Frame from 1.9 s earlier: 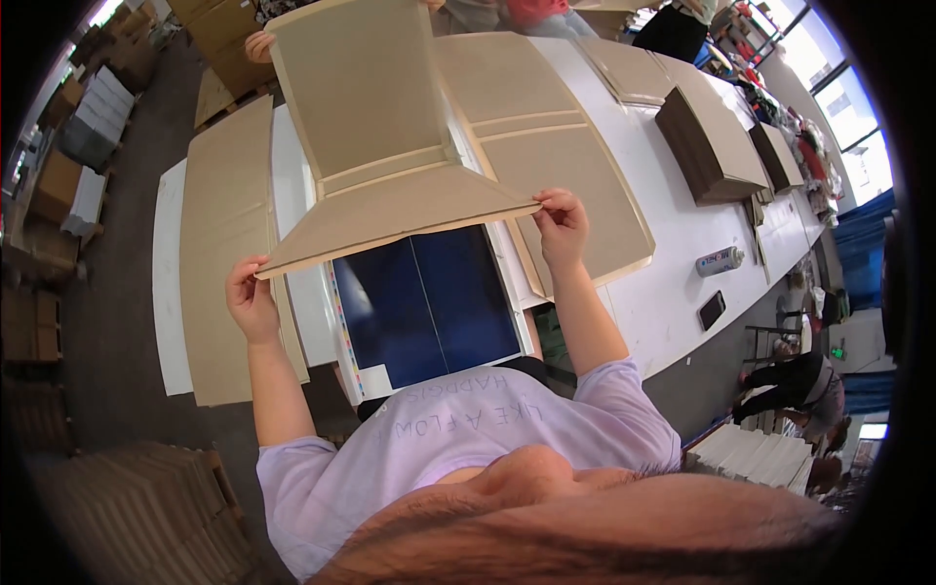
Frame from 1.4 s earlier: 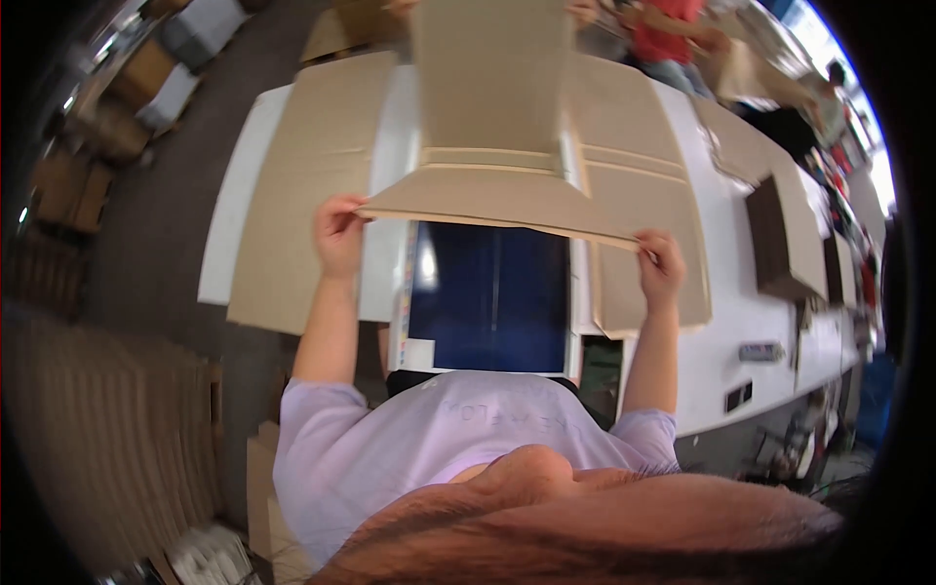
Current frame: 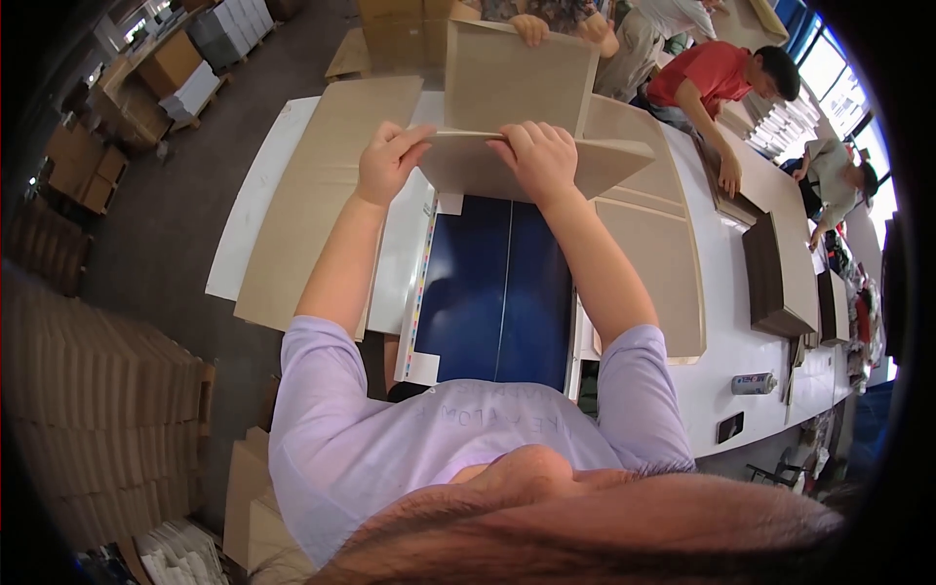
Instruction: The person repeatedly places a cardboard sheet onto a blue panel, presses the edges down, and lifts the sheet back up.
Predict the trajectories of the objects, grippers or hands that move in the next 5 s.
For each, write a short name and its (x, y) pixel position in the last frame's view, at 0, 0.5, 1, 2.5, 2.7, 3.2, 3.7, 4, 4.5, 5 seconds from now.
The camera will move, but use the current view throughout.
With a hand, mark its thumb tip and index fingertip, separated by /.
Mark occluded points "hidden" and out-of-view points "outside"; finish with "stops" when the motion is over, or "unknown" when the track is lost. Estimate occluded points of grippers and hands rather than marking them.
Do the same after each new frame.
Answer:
creased brown cardboard sheet: (515, 146) (511, 142) (510, 145) (508, 200) (507, 209) (503, 213) (343, 163) (318, 191) (342, 198) (331, 195)
creased brown cardboard sheet: (643, 216) (643, 216) (643, 216) (643, 216) (643, 216) (643, 216) (643, 216) (643, 216) (649, 240) (642, 215)
left hand: (419, 140)/(419, 135) (448, 136)/(447, 122) (460, 137)/(433, 139) (437, 263)/(443, 247) (409, 305)/(410, 276) (484, 347)/(497, 331) (314, 271)/(326, 269) (269, 315)/(271, 315) (303, 298)/(273, 303) (627, 311)/(622, 305)
right hand: (495, 142)/(508, 138) (495, 140)/(508, 137) (558, 153)/(550, 132) (575, 283)/(573, 271) (591, 331)/(588, 310) (579, 348)/(579, 323) (616, 328)/(650, 295) (618, 353)/(628, 338) (606, 350)/(598, 356) (637, 336)/(634, 333)

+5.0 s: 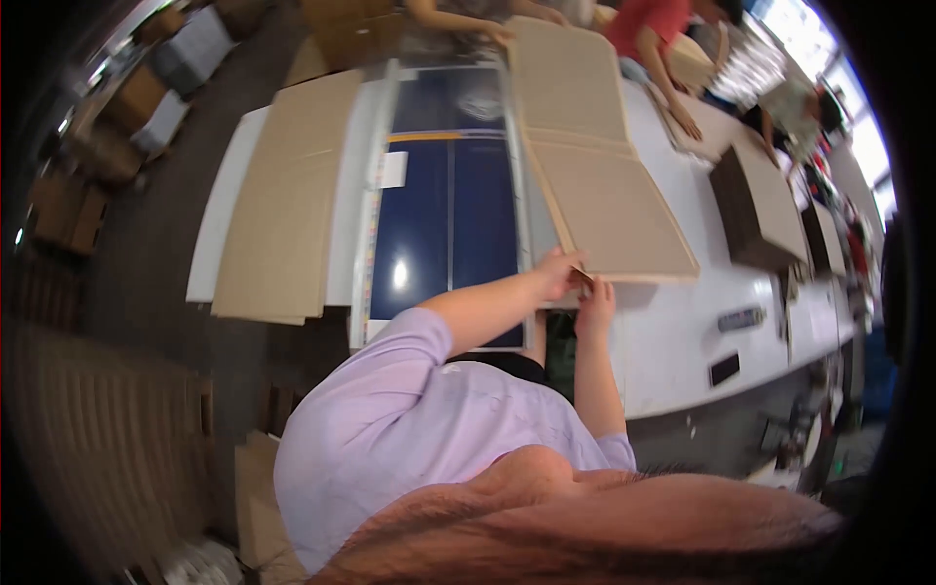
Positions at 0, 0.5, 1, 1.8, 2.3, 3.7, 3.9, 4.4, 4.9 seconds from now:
creased brown cardboard sheet: (588, 158) (503, 142) (441, 182) (449, 188) (451, 196) (446, 195) (449, 192) (445, 178) (439, 163)
left hand: (582, 253)/(579, 250) (445, 244)/(450, 212) (377, 298)/(373, 261) (373, 296)/(371, 289) (371, 266)/(366, 255) (369, 315)/(359, 283) (369, 344)/(368, 299) (371, 347)/(371, 303) (343, 299)/(351, 280)
right hand: (599, 278)/(596, 276) (658, 272)/(627, 250) (538, 294)/(542, 268) (531, 307)/(536, 300) (530, 273)/(540, 255) (457, 343)/(457, 332) (457, 340)/(459, 332) (460, 341)/(457, 337) (461, 308)/(451, 303)

